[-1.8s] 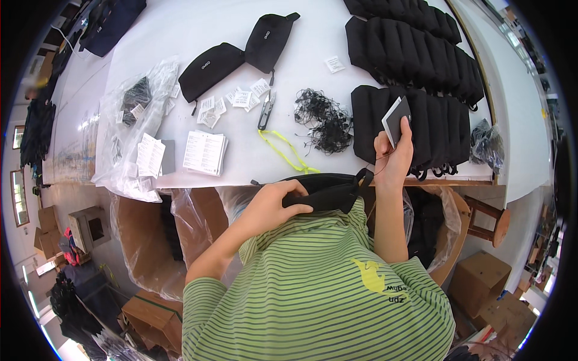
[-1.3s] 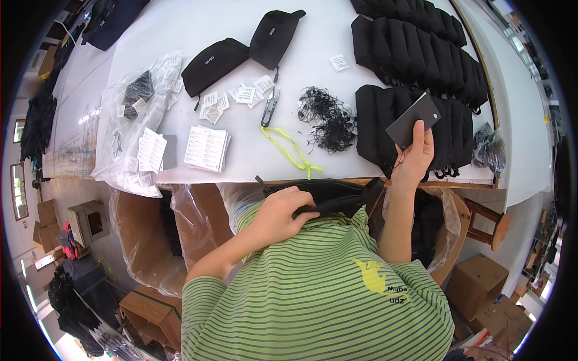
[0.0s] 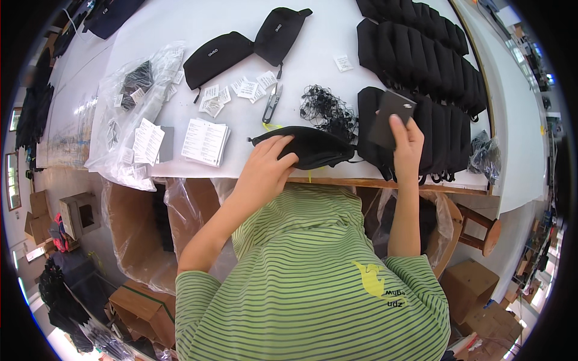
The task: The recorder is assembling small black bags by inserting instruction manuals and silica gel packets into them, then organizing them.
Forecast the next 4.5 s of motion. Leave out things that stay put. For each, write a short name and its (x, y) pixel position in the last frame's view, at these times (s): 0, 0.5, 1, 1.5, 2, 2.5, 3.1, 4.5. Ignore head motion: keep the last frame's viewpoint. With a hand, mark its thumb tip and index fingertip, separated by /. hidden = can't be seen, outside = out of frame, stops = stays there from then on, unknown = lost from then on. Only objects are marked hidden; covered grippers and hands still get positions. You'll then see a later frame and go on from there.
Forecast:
black and white tag cards: (391, 119) (304, 142) hidden hidden hidden hidden hidden hidden
left hand: (291, 166)/(292, 158) (303, 161)/(296, 143) (306, 156)/(303, 150) (250, 90)/(240, 80) (301, 146)/(298, 135) (303, 154)/(299, 144) (304, 145)/(305, 134) (321, 168)/(318, 152)
right hand: (394, 116)/(386, 106) (311, 144)/(314, 139) (325, 162)/(328, 150) (326, 160)/(333, 153) (324, 158)/(330, 152) (327, 157)/(335, 149) (337, 159)/(339, 142) (340, 121)/(346, 118)

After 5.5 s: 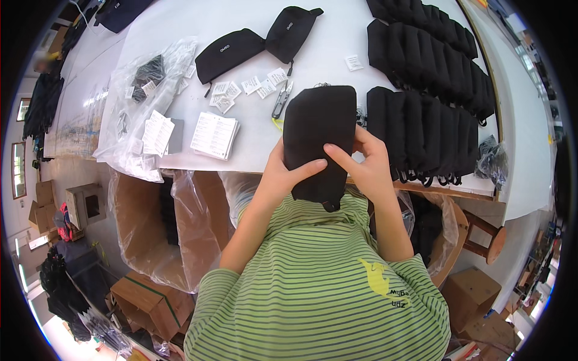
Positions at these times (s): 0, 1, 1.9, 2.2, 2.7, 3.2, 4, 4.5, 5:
black zip pouch: (319, 143) (299, 147) (433, 142) (487, 150) (469, 144) (477, 142) stops
black and white tag cards: hidden hidden (215, 133) (215, 133) (211, 133) (227, 142) (272, 171) (281, 173) (276, 172)
black tag string: hidden hidden hidden hidden hidden (359, 115) (416, 60) (300, 162) (294, 159)
left hand: (323, 162)/(309, 134) (296, 151)/(257, 102) (212, 129)/(207, 118) (214, 134)/(189, 119) (208, 135)/(188, 125) (216, 136)/(211, 132) (292, 174)/(268, 154) (294, 172)/(288, 158) (289, 174)/(285, 163)
right hand: (326, 152)/(328, 132) (314, 188)/(309, 145) (443, 169)/(438, 145) (489, 155)/(492, 153) (473, 149)/(467, 147) (353, 118)/(355, 112) (403, 64)/(409, 65) (304, 166)/(308, 162) (298, 162)/(301, 154)

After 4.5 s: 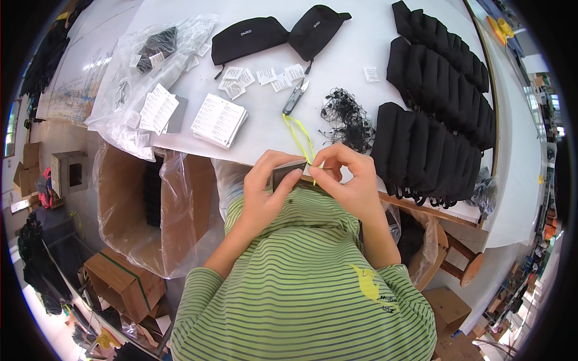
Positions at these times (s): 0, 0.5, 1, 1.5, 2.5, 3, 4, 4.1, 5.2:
black zip pouch: (248, 39) (248, 39) (248, 39) (248, 39) (282, 103) (292, 115) (286, 121) stops
black and white tag cards: (289, 174) (285, 172) (288, 191) (315, 178) (302, 163) (296, 179) hidden hidden (308, 188)
black tag string: (310, 165) (304, 162) (303, 178) (325, 156) (312, 149) (301, 158) (310, 177) (310, 178) hidden
left hand: (300, 174)/(296, 159) (295, 176)/(293, 164) (294, 180)/(295, 177) (295, 54)/(294, 48) (281, 152)/(282, 142) (269, 154)/(269, 149) (304, 183)/(300, 180) (303, 182)/(299, 181) (324, 221)/(321, 216)
right hand: (314, 171)/(318, 167) (307, 165)/(311, 158) (305, 183)/(309, 177) (319, 172)/(321, 170) (311, 160)/(314, 160) (333, 158)/(332, 155) (315, 173)/(315, 171) (317, 171)/(316, 173) (286, 156)/(285, 126)

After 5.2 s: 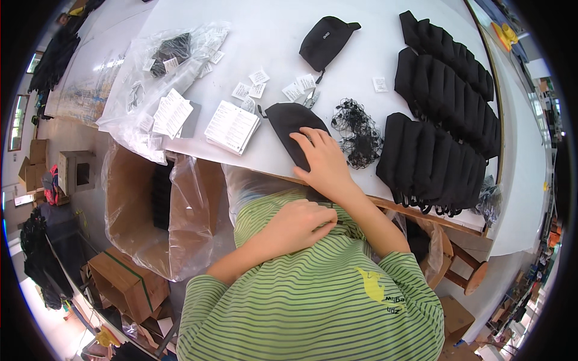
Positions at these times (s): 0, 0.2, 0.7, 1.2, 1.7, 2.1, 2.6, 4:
black zip pouch: (297, 132) (305, 126) (306, 153) (299, 164) (291, 177) (293, 176) (305, 152) (327, 222)
black and white tag cards: (318, 195) (336, 202) (330, 204) (332, 209) (324, 218) (328, 213) (316, 184) (391, 137)
black tag string: hidden hidden hidden hidden hidden hidden (333, 177) (384, 181)
left hand: (333, 226)/(330, 222) (320, 192)/(321, 184) (293, 169)/(304, 156) (292, 178)/(302, 167) (280, 200)/(289, 190) (282, 199)/(290, 188) (288, 169)/(280, 158) (312, 229)/(307, 215)
right hand: (297, 164)/(297, 134) (322, 143)/(321, 135) (335, 162)/(333, 151) (324, 177)/(319, 161) (314, 207)/(307, 174) (299, 178)/(300, 149) (332, 207)/(330, 175) (398, 141)/(383, 147)

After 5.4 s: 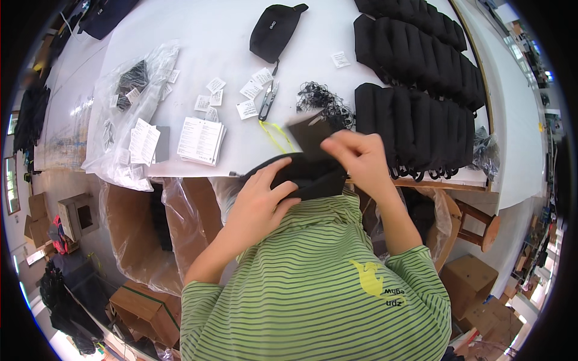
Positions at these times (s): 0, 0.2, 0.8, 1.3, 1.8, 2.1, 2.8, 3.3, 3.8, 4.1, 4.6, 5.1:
black zip pouch: (300, 177) (292, 173) (294, 187) (303, 157) (289, 136) (273, 133) (280, 136) (261, 132) (299, 157) (297, 155) (252, 128) (251, 130)
black and white tag cards: (312, 134) (287, 167) hidden hidden hidden hidden hidden hidden hidden hidden hidden hidden
white silica gel packet: (247, 109) (247, 109) (247, 108) (296, 149) hidden hidden hidden hidden hidden hidden hidden hidden
left hand: (298, 202)/(293, 188) (293, 189)/(288, 179) (251, 110)/(248, 104) (283, 143)/(283, 133) (242, 122)/(202, 102) (260, 141)/(227, 119) (221, 129)/(199, 118) (258, 135)/(262, 126) (300, 157)/(303, 146) (298, 151)/(299, 143) (248, 121)/(260, 118) (246, 125)/(259, 119)
right hand: (325, 141)/(327, 148) (311, 179)/(317, 173) (317, 201)/(328, 190) (325, 174)/(343, 170) (322, 157)/(332, 148) (308, 161)/(319, 153) (305, 162)/(323, 157) (318, 135)/(317, 137) (322, 102)/(314, 89) (320, 109)/(324, 103) (294, 181)/(299, 175) (293, 180)/(297, 176)

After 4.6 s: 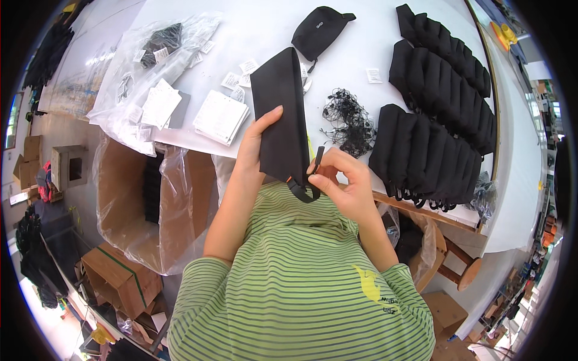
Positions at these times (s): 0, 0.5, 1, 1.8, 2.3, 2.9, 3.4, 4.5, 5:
black zip pouch: (281, 117) (280, 119) (304, 145) (306, 152) (311, 151) (334, 159) (497, 181) (479, 187) (485, 185)
left hand: (276, 109)/(288, 109) (274, 112)/(286, 110) (307, 146)/(300, 129) (310, 156)/(304, 138) (312, 154)/(306, 137) (320, 155)/(303, 124) (332, 160)/(328, 163) (265, 104)/(260, 100) (290, 68)/(280, 55)
right hand: (312, 179)/(317, 174) (311, 178)/(316, 174) (343, 109)/(361, 78) (343, 112)/(358, 88) (341, 108)/(340, 94) (310, 189)/(325, 136) (493, 187)/(498, 173) (478, 188)/(480, 185) (426, 144)/(426, 137)

